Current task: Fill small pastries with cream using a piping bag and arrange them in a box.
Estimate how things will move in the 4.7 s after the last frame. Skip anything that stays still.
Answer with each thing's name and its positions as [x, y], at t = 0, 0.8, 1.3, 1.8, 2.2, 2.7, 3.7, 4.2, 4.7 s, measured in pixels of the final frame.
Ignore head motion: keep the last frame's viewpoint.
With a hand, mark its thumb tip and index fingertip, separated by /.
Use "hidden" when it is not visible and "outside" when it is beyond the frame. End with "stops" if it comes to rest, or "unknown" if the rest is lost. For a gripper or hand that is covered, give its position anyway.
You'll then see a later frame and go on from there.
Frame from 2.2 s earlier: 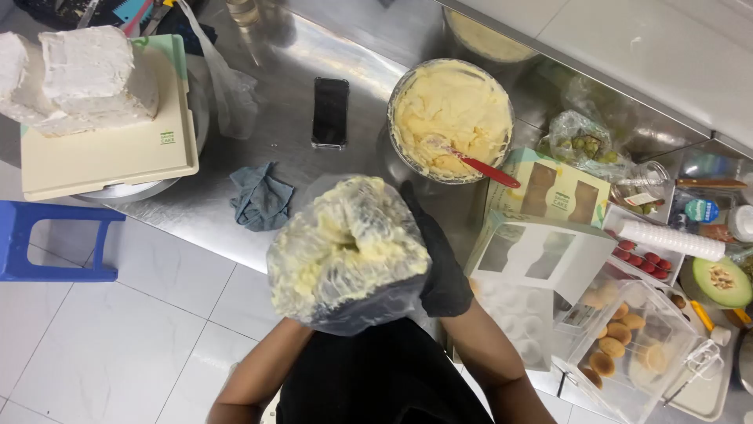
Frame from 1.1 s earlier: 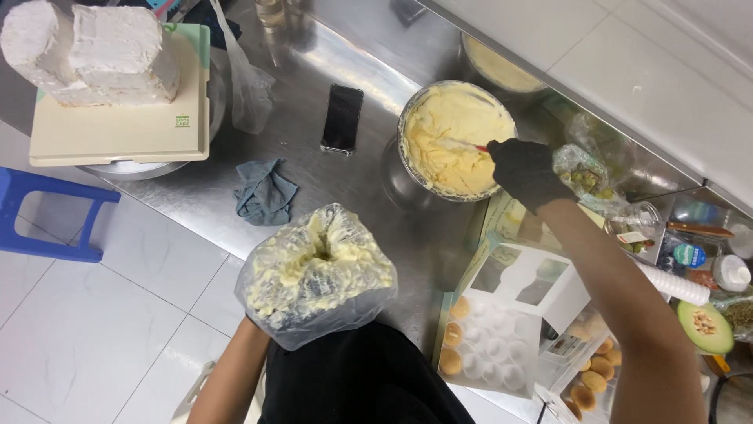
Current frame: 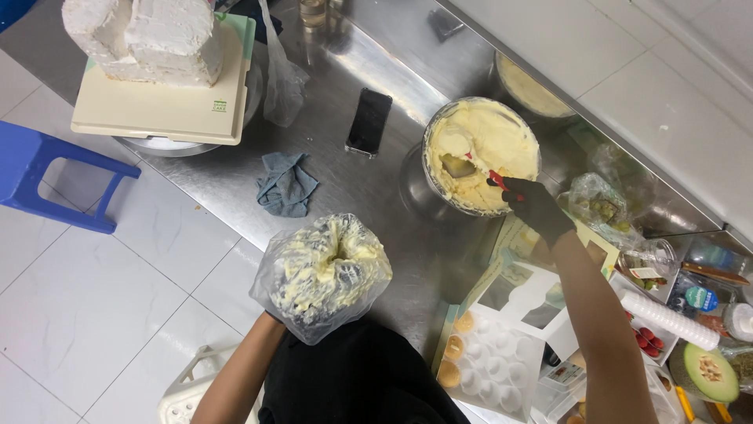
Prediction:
clear plastic piping bag: [322, 274] [385, 233] [389, 219] [388, 227] [355, 230] [329, 244] [399, 216] [381, 223] [383, 231]
red spatula: [489, 175] [475, 207] [438, 245] [497, 198] [514, 185] [485, 180] [474, 224] hidden hidden
left hand: [303, 260]/[317, 248] [372, 232]/[371, 208] [403, 229]/[400, 197] [389, 243]/[386, 220] [364, 247]/[357, 224] [319, 259]/[328, 238] [378, 220]/[396, 204] [407, 252]/[393, 200] [366, 221]/[380, 207]
right hand: [508, 183]/[496, 185] [574, 204]/[557, 191] [573, 316]/[549, 255] unknown

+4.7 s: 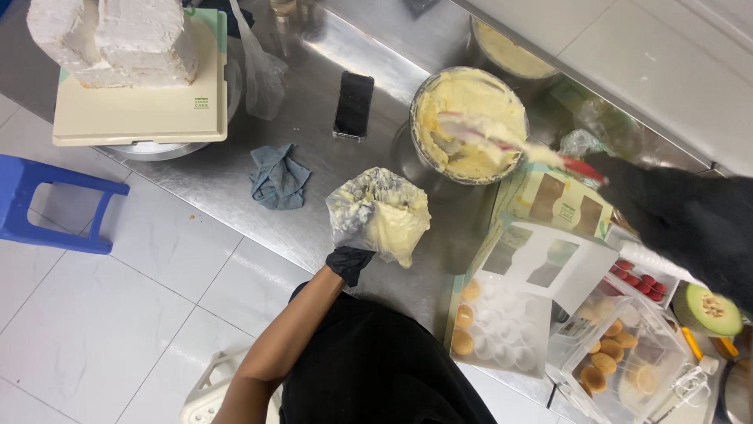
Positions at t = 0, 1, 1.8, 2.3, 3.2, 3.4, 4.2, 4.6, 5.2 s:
clear plastic piping bag: [379, 216] [334, 224] [375, 219] [388, 218] [349, 252] [349, 259] [325, 258] [341, 264] [379, 218]
red spatula: hidden [457, 139] [526, 199] [501, 192] [453, 178] stops
left hand: [362, 206]/[374, 192] [299, 222]/[321, 205] [361, 216]/[371, 203] [378, 225]/[383, 204] [321, 222]/[355, 212] [314, 229]/[342, 218] [285, 240]/[301, 225] [294, 259]/[303, 239] [300, 265]/[321, 247]

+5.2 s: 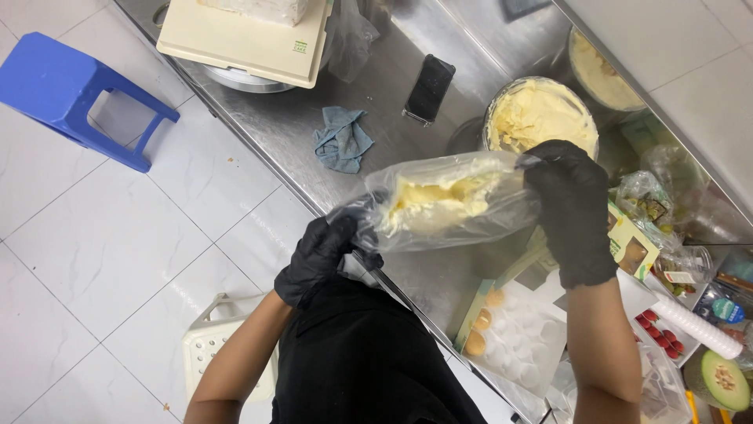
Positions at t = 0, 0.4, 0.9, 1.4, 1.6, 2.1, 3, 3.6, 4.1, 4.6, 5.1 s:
clear plastic piping bag: [441, 203] [421, 175] [443, 153] [474, 152] [468, 175] [485, 165] [469, 199] [551, 152] [593, 157] [581, 156] [577, 158]
left hand: [351, 224]/[372, 215] [332, 187]/[357, 162] [395, 180]/[409, 147] [455, 160]/[458, 148] [432, 189]/[441, 156] [474, 165]/[492, 136] [547, 151]/[535, 158] [411, 107]/[422, 98] [305, 165]/[323, 162] [304, 183]/[318, 178] [316, 193]/[329, 181]
right hand: [523, 175]/[520, 160] [528, 169]/[521, 164] [552, 155]/[558, 142] [513, 166]/[514, 141] [516, 181]/[521, 155] [517, 188]/[524, 162] [469, 179]/[478, 134] [618, 103]/[593, 111] [672, 127]/[670, 111] [639, 113]/[643, 104] [633, 111]/[640, 109]

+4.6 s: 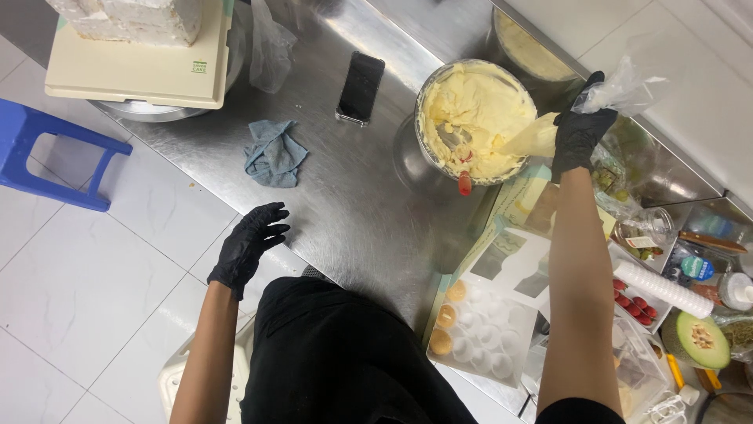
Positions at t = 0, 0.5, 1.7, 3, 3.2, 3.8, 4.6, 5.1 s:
clear plastic piping bag: [544, 135] [541, 138] [541, 151] [556, 202] [554, 198] [515, 295] outside outside
left hand: [264, 214]/[280, 206] [278, 221]/[291, 206] [281, 210]/[295, 204] [295, 219]/[310, 213] [304, 222]/[318, 216] [482, 325]/[486, 311] outside [533, 331]/[525, 316]
right hand: [593, 85]/[595, 75] [586, 82]/[594, 80] [565, 122]/[599, 105] [641, 182]/[639, 178] [641, 188]/[646, 171] [571, 335]/[616, 325] outside outside

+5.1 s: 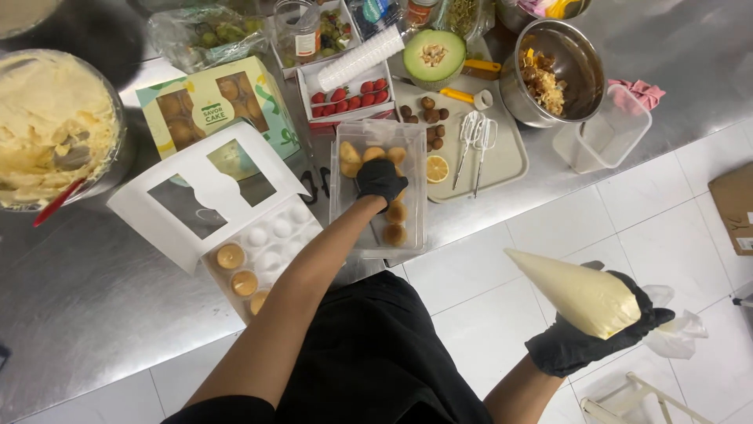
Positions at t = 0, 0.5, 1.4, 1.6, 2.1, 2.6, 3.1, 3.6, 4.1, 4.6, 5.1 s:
clear plastic piping bag: [588, 297] [532, 225] [492, 231] [494, 230] [475, 223] [475, 218] [466, 216] [461, 212] [467, 165] [475, 189] [469, 185]
small round golden pastry: [376, 193] [366, 207] [355, 224] [358, 224] [363, 217] [363, 213] [357, 214] [356, 215] [368, 220] stops
left hand: [405, 179]/[390, 175] [349, 181]/[388, 183] [334, 195]/[371, 212] [342, 197]/[376, 210] [344, 188]/[381, 200] [343, 186]/[378, 195] [339, 187]/[371, 195] [337, 190]/[369, 197] [372, 235]/[378, 197] [370, 233]/[372, 190] [367, 235]/[370, 193]
right hand: [646, 304]/[645, 295] [645, 210]/[630, 230] [628, 220]/[636, 202] [626, 230]/[660, 206] [576, 205]/[591, 177] [575, 182]/[550, 158] [568, 178]/[516, 166] [553, 182]/[518, 157] [484, 140]/[534, 92] [536, 149]/[586, 110] [554, 134]/[534, 110]

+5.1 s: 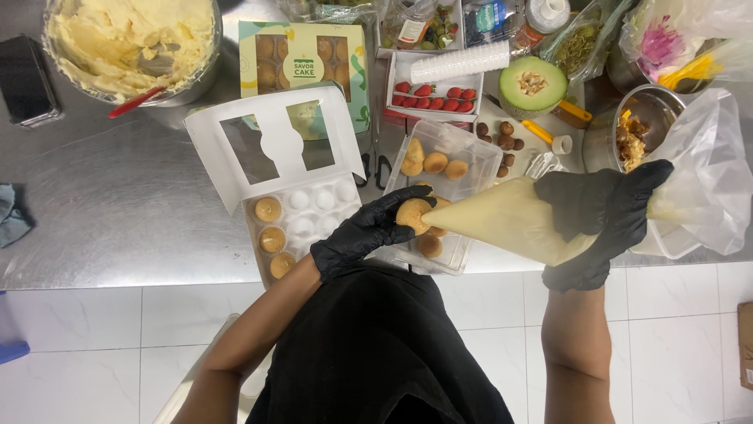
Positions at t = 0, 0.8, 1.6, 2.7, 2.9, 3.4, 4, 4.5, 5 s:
clear plastic piping bag: [524, 218] [533, 219] [548, 234] [561, 223] [613, 235] [604, 237] [577, 215] [566, 246] [536, 264]
small round golden pastry: [413, 216] [320, 200] [295, 192] stops
lumpy golden pastry: [413, 157] [413, 157] [413, 157] [413, 157] [413, 157] [425, 137] [454, 166] [493, 179] [450, 200]
left hand: [414, 233]/[426, 194] [342, 213]/[324, 183] [303, 207]/[292, 184] [512, 260]/[513, 236] [441, 195]/[426, 164] [433, 167]/[419, 142] [439, 178]/[442, 157] [445, 237]/[450, 197] [429, 246]/[440, 211]
right hand: [629, 196]/[615, 167] [557, 201]/[553, 197] [594, 231]/[586, 219] [660, 226]/[657, 193] [655, 248]/[678, 228] [604, 212]/[639, 214] [623, 209]/[652, 203] [670, 265]/[719, 241] [639, 284]/[692, 280]

